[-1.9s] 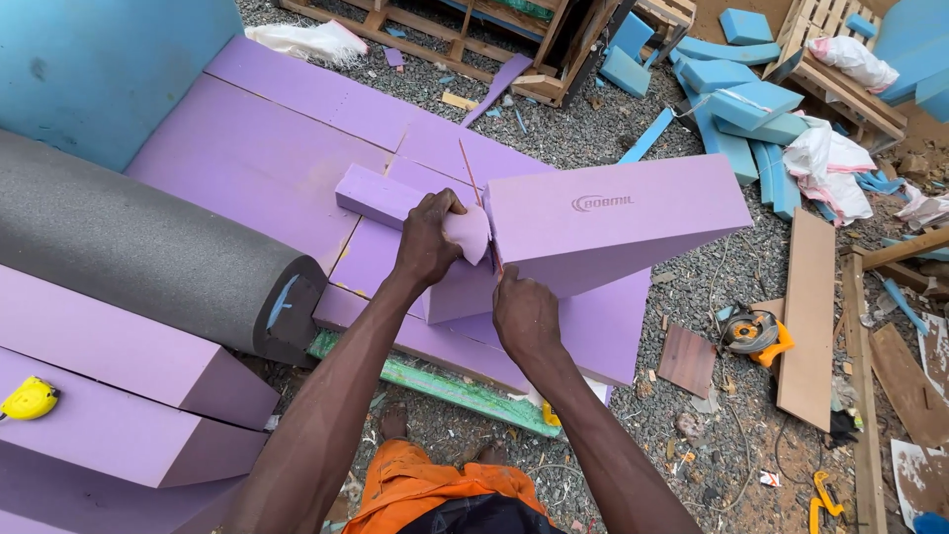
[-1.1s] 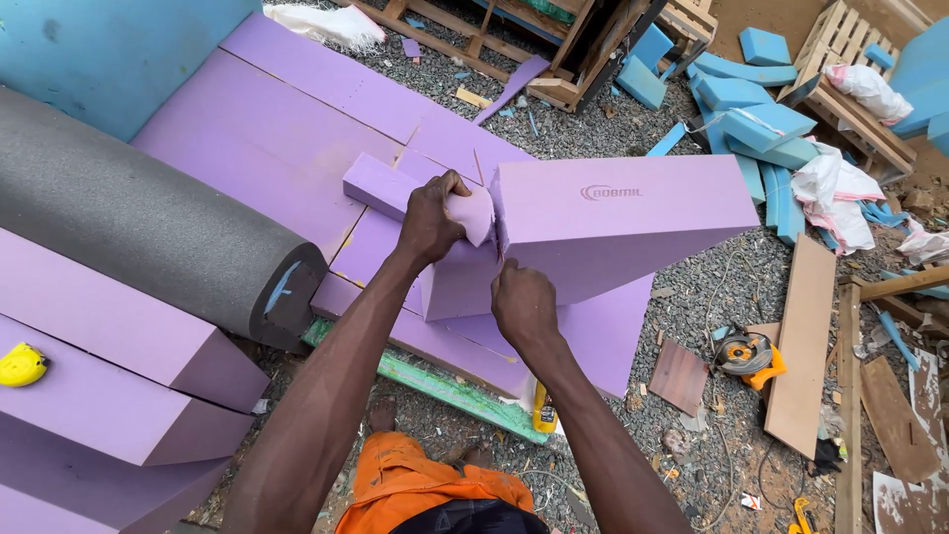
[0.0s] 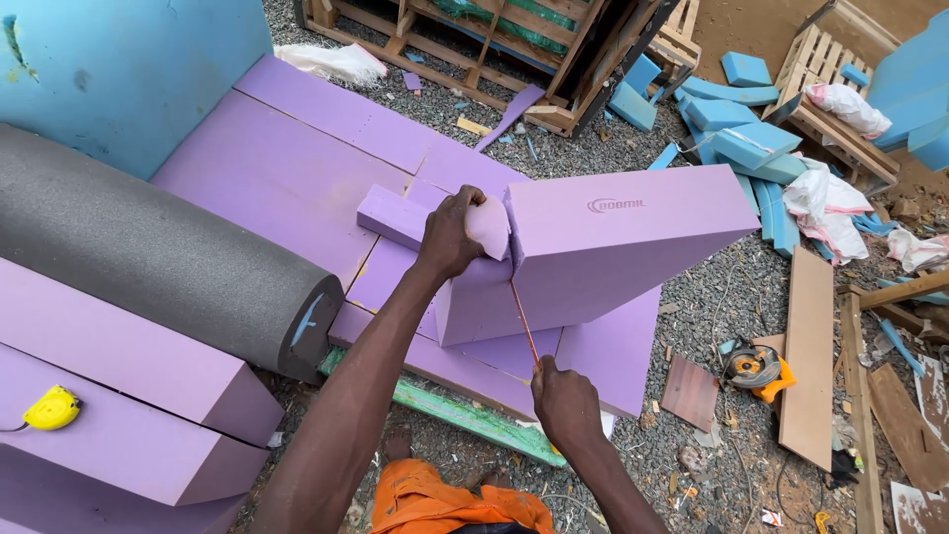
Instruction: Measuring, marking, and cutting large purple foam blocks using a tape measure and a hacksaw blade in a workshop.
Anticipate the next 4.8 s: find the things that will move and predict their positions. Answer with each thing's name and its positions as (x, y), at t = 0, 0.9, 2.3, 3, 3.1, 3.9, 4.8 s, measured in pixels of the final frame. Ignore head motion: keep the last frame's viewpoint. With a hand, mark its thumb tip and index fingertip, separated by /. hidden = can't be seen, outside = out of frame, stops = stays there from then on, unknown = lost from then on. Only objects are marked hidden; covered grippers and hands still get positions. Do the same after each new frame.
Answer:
large purple foam block with logo: (611, 240) (631, 264) (629, 261) (626, 252) (628, 254) (630, 251) (627, 240)
long purple foam offcut: (482, 260) (482, 295) (483, 278) (474, 284) (475, 285) (476, 285) (470, 275)
orange hacksaw blade: (522, 314) (526, 335) (523, 323) (507, 305) (504, 294) (510, 333) (494, 296)
left hand: (484, 249)/(481, 205) (507, 278)/(513, 236) (492, 250)/(518, 222) (513, 248)/(507, 221) (515, 249)/(509, 222) (526, 244)/(514, 212) (522, 238)/(510, 207)
right hand: (537, 372)/(545, 375) (539, 393)/(541, 400) (536, 381)/(540, 396) (514, 341)/(518, 345) (510, 331)/(514, 336) (522, 398)/(527, 397) (501, 326)/(503, 327)

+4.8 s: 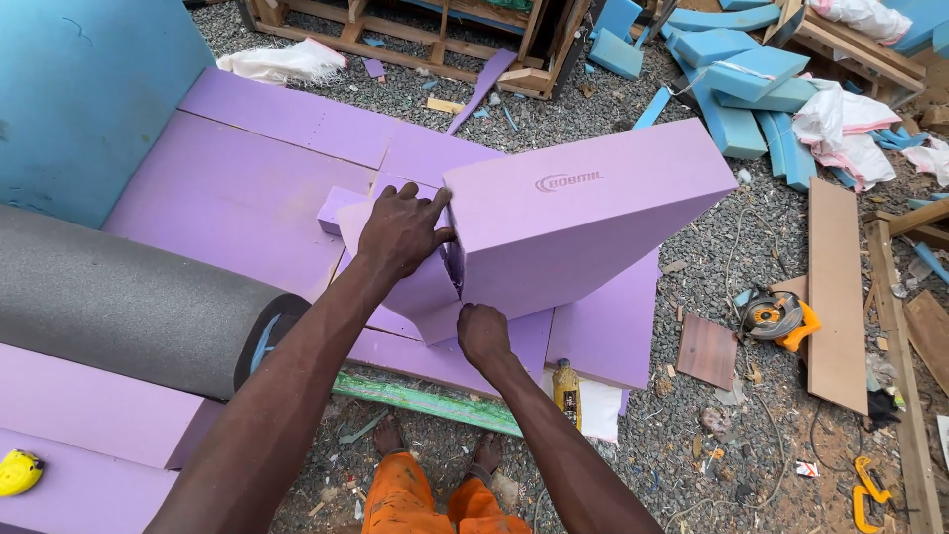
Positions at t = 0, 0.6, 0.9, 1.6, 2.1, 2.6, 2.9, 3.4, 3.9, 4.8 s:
large purple foam block with logo: (575, 215) (572, 207) (576, 209) (570, 201) (589, 221) (595, 343) (609, 340) (601, 221) (590, 206) (580, 217)
long purple foam offcut: (408, 279) (406, 279) (411, 278) (405, 275) (396, 278) (473, 398) (445, 386) (368, 271) (365, 254) (330, 279)
orange hacksaw blade: (458, 289) (458, 292) (474, 341) (466, 318) (475, 349) (472, 345) (471, 343) (468, 339) (464, 311) (469, 342)
left hand: (457, 231)/(442, 196) (454, 223)/(434, 192) (468, 228)/(427, 199) (459, 223)/(410, 203) (479, 259)/(435, 230) (543, 439)/(540, 420) (532, 443)/(532, 407) (442, 261)/(424, 254) (457, 259)/(450, 263) (472, 269)/(431, 261)
right hand: (468, 321)/(472, 321) (466, 321)/(470, 321) (489, 399)/(497, 405) (480, 368)/(488, 368) (489, 393)/(494, 404) (505, 445)/(511, 440) (486, 413)/(495, 406) (478, 378)/(486, 374) (469, 327)/(477, 335) (481, 396)/(490, 406)

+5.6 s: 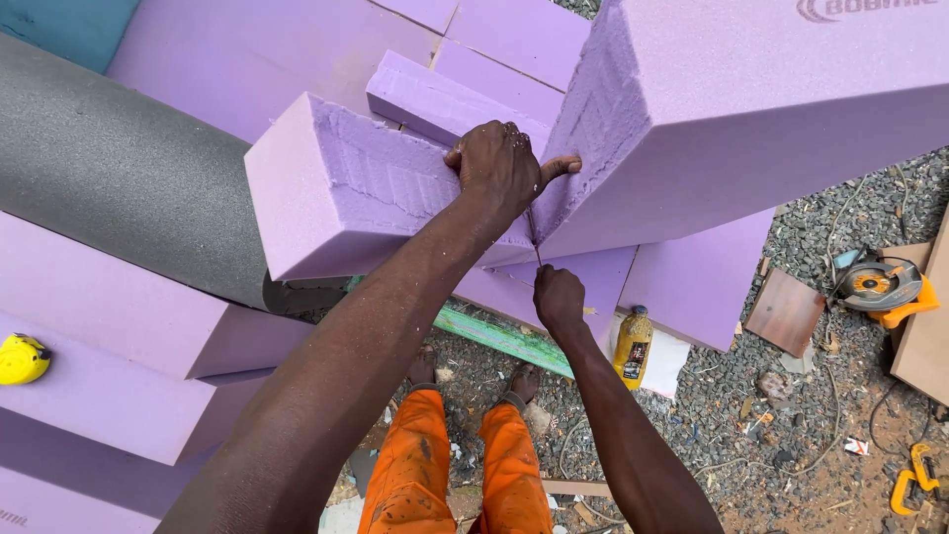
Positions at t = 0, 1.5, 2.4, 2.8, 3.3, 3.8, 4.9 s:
large purple foam block with logo: (749, 111) (723, 130) (698, 145) (684, 150) (668, 152) (658, 161) (590, 170)
long purple foam offcut: (363, 193) (356, 165) (323, 166) (311, 166) (303, 157) (322, 146) (399, 153)
orange hacksaw blade: (534, 237) (533, 284) (527, 270) (523, 259) (522, 262) (514, 214) (550, 273)
left hand: (576, 173)/(507, 165) (579, 176)/(507, 201) (576, 171)/(505, 216) (576, 165)/(506, 208) (571, 143)/(512, 198) (451, 229)/(495, 188) (472, 231)/(481, 217)
right hand: (542, 273)/(549, 283) (540, 341)/(546, 349) (530, 293)/(534, 308) (530, 276)/(532, 282) (530, 286)/(533, 288) (528, 274)/(531, 279) (572, 335)/(579, 343)

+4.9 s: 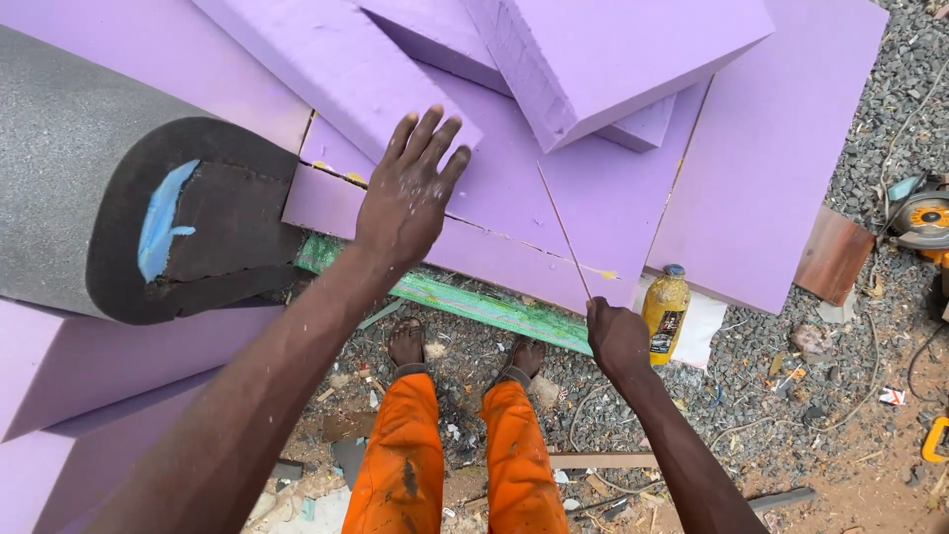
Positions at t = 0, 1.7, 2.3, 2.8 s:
long purple foam offcut: (341, 67) (540, 252) (423, 157) (399, 163)
orange hacksaw blade: (564, 230) (643, 257) stops
left hand: (449, 176)/(462, 153) (622, 470)/(562, 443) (547, 294)/(433, 268) (511, 405)/(491, 389)
right hand: (591, 307)/(600, 316) (589, 388)/(632, 298) (608, 471)/(602, 450) (617, 443)/(609, 431)

